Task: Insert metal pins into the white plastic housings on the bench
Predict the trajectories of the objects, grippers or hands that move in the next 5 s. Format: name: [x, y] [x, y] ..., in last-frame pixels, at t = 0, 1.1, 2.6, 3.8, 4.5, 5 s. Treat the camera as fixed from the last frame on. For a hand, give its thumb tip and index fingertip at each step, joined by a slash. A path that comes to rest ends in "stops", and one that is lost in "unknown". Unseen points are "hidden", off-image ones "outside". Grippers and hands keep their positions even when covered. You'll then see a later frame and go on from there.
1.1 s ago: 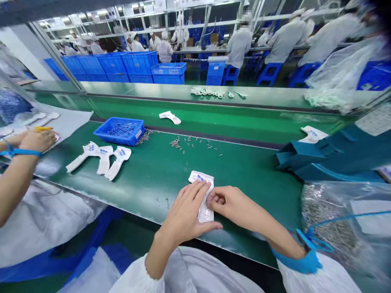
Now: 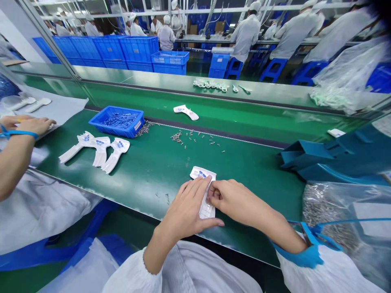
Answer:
white plastic housing: [205, 190] [205, 189] [203, 189] [208, 177] [228, 103] [270, 114]
white plastic housing: [115, 154] [115, 154] [115, 154] [115, 154] [115, 154] [147, 155]
left hand: [227, 227]/[215, 178] [224, 225]/[213, 177] [224, 227]/[206, 173] [199, 192]/[202, 171] [223, 109]/[219, 102] [145, 167]/[143, 159]
right hand: [214, 197]/[217, 202] [224, 175]/[222, 172] [209, 196]/[212, 200] [232, 156]/[232, 161] [232, 154]/[225, 149] [229, 151]/[219, 148]

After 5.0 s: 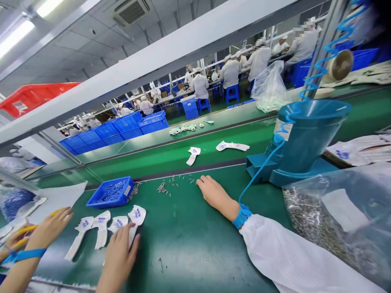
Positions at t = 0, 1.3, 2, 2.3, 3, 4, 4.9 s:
white plastic housing: [134, 221] [187, 219] stops
left hand: [137, 234]/[135, 225] [196, 233]/[193, 218] [209, 240]/[193, 216] stops
right hand: [208, 187]/[200, 187] [193, 226]/[193, 217] [196, 218]/[189, 212] [197, 219]/[189, 214] [197, 184]/[195, 185] [199, 220]/[201, 222] [200, 223]/[203, 225]

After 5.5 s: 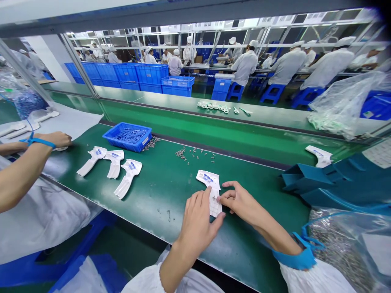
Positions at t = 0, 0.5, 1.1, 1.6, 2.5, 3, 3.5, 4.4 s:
white plastic housing: [213, 191] [210, 186] [227, 184] [227, 192] [229, 185] [231, 125] [268, 130] [268, 130]
white plastic housing: [127, 177] [127, 177] [127, 177] [127, 177] [127, 177] [127, 177] [127, 177] [216, 194]
left hand: [222, 213]/[213, 189] [209, 209]/[205, 184] [199, 187]/[204, 181] [212, 201]/[212, 192] [203, 178]/[212, 183] [235, 132]/[230, 127] [182, 157]/[183, 157] [221, 218]/[219, 198]
right hand: [215, 196]/[220, 186] [245, 170]/[235, 170] [247, 170]/[233, 174] [240, 174]/[233, 175] [213, 168]/[208, 165] [232, 173]/[228, 175] [234, 173]/[231, 176] [235, 180]/[231, 184]

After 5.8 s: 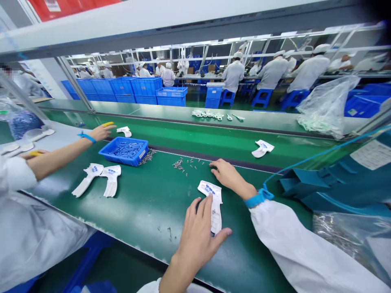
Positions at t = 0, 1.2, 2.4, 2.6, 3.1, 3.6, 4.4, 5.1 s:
white plastic housing: [213, 203] [213, 203] [211, 200] [210, 199] [215, 203] [260, 204] [268, 189] [240, 138]
left hand: [229, 230]/[212, 197] [227, 231]/[220, 199] [227, 230]/[217, 196] [227, 230]/[217, 197] [219, 225]/[215, 201] [210, 200]/[209, 192] [233, 189]/[228, 182] [233, 152]/[230, 146]
right hand: [215, 170]/[211, 167] [220, 211]/[215, 210] [218, 208]/[212, 206] [219, 208]/[214, 203] [226, 190]/[224, 188] [249, 178]/[245, 177] [243, 181]/[240, 182] [241, 181]/[236, 182]

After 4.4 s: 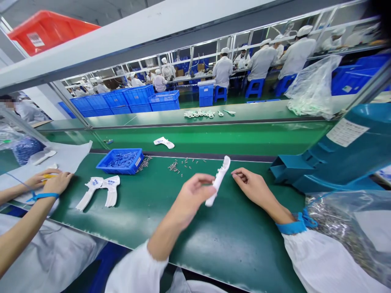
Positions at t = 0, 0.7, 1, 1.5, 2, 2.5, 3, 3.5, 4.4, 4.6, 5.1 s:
white plastic housing: [218, 180] [217, 136] [251, 151] stops
white plastic housing: [112, 190] [112, 190] [112, 190] [115, 188] [197, 210] [211, 211] [217, 213] stops
white plastic housing: [89, 192] [89, 192] [89, 192] [93, 195] [168, 207] [184, 207] stops
left hand: [216, 184]/[214, 177] [221, 149]/[218, 143] [139, 190]/[135, 181] [120, 192]/[111, 187] [202, 227]/[189, 204] [213, 244]/[217, 223] [222, 234]/[226, 223] [216, 221]/[215, 209] [241, 248]/[215, 202] [241, 247]/[215, 201] [237, 244]/[212, 200]
right hand: [234, 175]/[232, 176] [232, 175]/[229, 177] [208, 180]/[205, 170] [195, 171]/[193, 165] [223, 172]/[218, 170] [226, 173]/[223, 171] [225, 171]/[223, 169] [216, 213]/[213, 207] [220, 217]/[217, 213] [222, 217]/[218, 213] [220, 211]/[217, 205]

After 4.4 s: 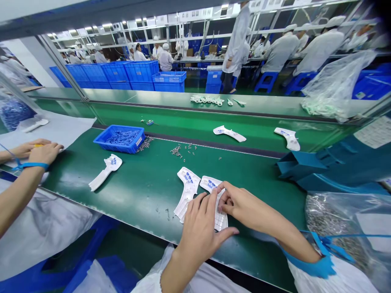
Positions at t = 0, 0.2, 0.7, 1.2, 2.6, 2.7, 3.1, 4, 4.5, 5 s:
white plastic housing: [217, 200] [217, 199] [217, 199] [217, 198] [216, 196] [216, 196] [215, 197] [224, 186] [244, 120] [266, 129]
left hand: [239, 233]/[219, 189] [239, 233]/[219, 188] [234, 229]/[216, 187] [229, 223]/[215, 187] [225, 219]/[214, 188] [225, 218]/[214, 188] [224, 216]/[214, 188] [209, 203]/[216, 187] [247, 132]/[242, 126] [217, 145]/[213, 152]
right hand: [221, 204]/[219, 200] [223, 204]/[219, 200] [221, 198]/[218, 192] [227, 162]/[224, 164] [220, 202]/[219, 209] [221, 203]/[219, 209] [222, 203]/[221, 210] [239, 160]/[236, 162] [238, 162]/[233, 164] [230, 165]/[224, 163]

